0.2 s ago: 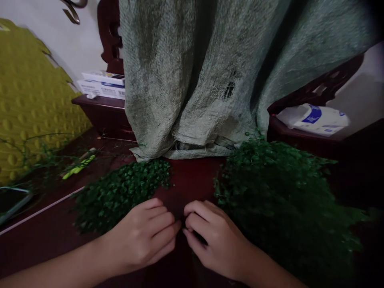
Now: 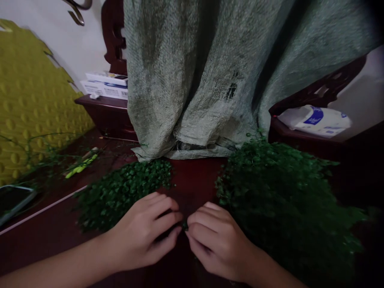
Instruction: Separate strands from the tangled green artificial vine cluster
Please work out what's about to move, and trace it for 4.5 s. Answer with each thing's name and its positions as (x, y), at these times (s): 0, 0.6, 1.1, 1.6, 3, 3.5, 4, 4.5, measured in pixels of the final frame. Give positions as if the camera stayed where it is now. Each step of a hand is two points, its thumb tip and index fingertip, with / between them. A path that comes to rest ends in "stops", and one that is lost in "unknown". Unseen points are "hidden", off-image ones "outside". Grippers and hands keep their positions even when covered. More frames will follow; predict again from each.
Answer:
green artificial vine strand: (184, 226) (185, 231) (184, 243) (197, 241) (198, 245) (197, 245) (200, 223) (196, 224)
left hand: (177, 224)/(185, 223) (179, 228)/(182, 235) (172, 245)/(180, 251) (169, 235)/(170, 249) (144, 169)/(149, 161) (144, 176)/(154, 171) (168, 216)/(181, 213) (173, 225)/(186, 223)
right hand: (191, 231)/(193, 246) (191, 231)/(182, 233) (192, 248)/(179, 242) (199, 249)/(180, 236) (195, 249)/(175, 230) (195, 250)/(175, 232) (196, 226)/(182, 209) (206, 233)/(179, 206)

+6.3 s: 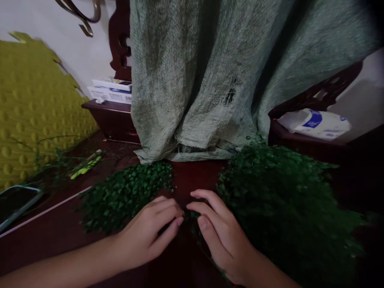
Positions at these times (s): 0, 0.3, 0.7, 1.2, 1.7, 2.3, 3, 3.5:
green artificial vine strand: (193, 224) (192, 224) (191, 224) (191, 230) (186, 237) (188, 253) (192, 263) (193, 264)
left hand: (179, 219)/(182, 229) (178, 220)/(184, 227) (180, 226)/(187, 231) (187, 234)/(185, 246) (184, 238)/(182, 254) (190, 257)/(185, 268) (194, 263)/(191, 279) (194, 263)/(188, 281)
right hand: (199, 219)/(186, 209) (198, 218)/(189, 216) (199, 220)/(191, 220) (193, 222)/(186, 224) (193, 231)/(187, 242) (195, 250)/(193, 256) (202, 259)/(197, 263) (204, 261)/(202, 263)

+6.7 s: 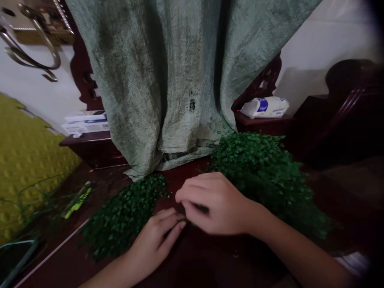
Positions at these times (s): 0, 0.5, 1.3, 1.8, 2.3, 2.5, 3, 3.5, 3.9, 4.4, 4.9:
green artificial vine strand: (193, 216) (191, 214) (178, 213) (179, 215) (179, 218) (178, 219) (177, 224) (177, 225) (177, 225) (177, 226) (176, 228)
left hand: (182, 221)/(190, 223) (177, 214)/(187, 214) (177, 212)/(177, 224) (176, 214)/(180, 225) (172, 218)/(174, 234) (173, 219)/(175, 234) (176, 222)/(174, 239) (176, 224)/(173, 240) (176, 224)/(174, 240) (176, 226)/(170, 242) (174, 229)/(169, 243)
right hand: (184, 207)/(179, 219) (186, 205)/(176, 209) (178, 212)/(169, 213) (178, 213)/(170, 212) (179, 219)/(170, 220) (181, 220)/(174, 222) (185, 227)/(183, 228) (186, 230)/(185, 230) (187, 229)/(185, 230) (188, 232)/(186, 234) (189, 235)/(186, 236)

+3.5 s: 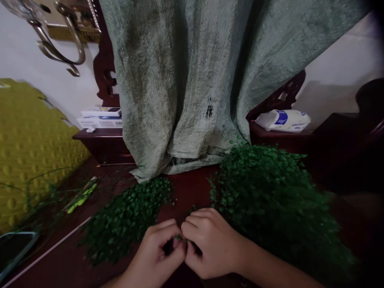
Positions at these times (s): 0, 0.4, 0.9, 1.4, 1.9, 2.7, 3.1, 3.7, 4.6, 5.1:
green artificial vine strand: (182, 238) (182, 238) (182, 240) (181, 242) (180, 245) (179, 241) (178, 244) (189, 263) (197, 261) (195, 257)
left hand: (180, 237)/(177, 256) (181, 237)/(177, 256) (181, 239)/(174, 258) (179, 243)/(173, 260) (179, 247)/(173, 261) (180, 242)/(173, 259) (189, 241)/(179, 255) (188, 265)/(182, 271) (194, 259)/(189, 267) (189, 271)/(197, 258)
right hand: (191, 245)/(189, 246) (192, 244)/(190, 245) (193, 248)/(191, 250) (193, 251)/(191, 253) (188, 254)/(188, 252) (191, 249)/(186, 252) (192, 244)/(190, 259) (194, 230)/(196, 246) (187, 219)/(183, 226) (186, 215)/(185, 239)

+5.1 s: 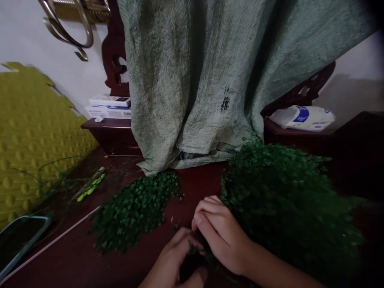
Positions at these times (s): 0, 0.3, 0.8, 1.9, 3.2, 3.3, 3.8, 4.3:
green artificial vine strand: (205, 254) (202, 238) (203, 233) (198, 219) (191, 237) (192, 238) (195, 224) (198, 224)
left hand: (197, 267)/(206, 255) (184, 230)/(191, 217) (187, 224)/(191, 225) (195, 217)/(193, 229) unknown
right hand: (197, 212)/(196, 236) (200, 211)/(190, 221) (199, 234)/(201, 235) (194, 220)/(193, 223) (197, 245)/(196, 244) (196, 242)/(197, 244) (197, 224)/(197, 231) (196, 221)/(197, 230)

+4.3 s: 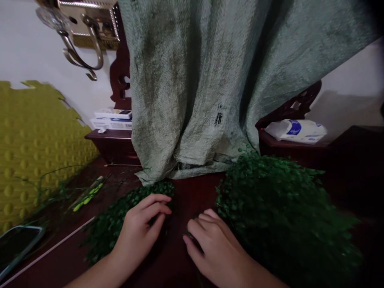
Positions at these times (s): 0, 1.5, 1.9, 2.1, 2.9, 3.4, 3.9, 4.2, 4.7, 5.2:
green artificial vine strand: (192, 238) (189, 233) (189, 233) (186, 234) (186, 235) (185, 238) (183, 234) (183, 236) (180, 240) (181, 241)
left hand: (161, 210)/(170, 217) (176, 230)/(188, 219) (177, 234)/(186, 235) (178, 236)/(186, 237) (180, 243)/(191, 245) (179, 239)/(184, 246) (183, 244)/(186, 246) (182, 239)/(185, 242) (175, 240)/(179, 244) (178, 238)/(178, 247)
right hand: (190, 235)/(191, 245) (194, 234)/(181, 234) (196, 231)/(179, 233) (192, 236)/(178, 238) (192, 238)/(178, 237) (195, 236)/(179, 242) (192, 230)/(182, 238) (192, 239)/(180, 238) (194, 246)/(176, 246) (195, 247)/(179, 244)

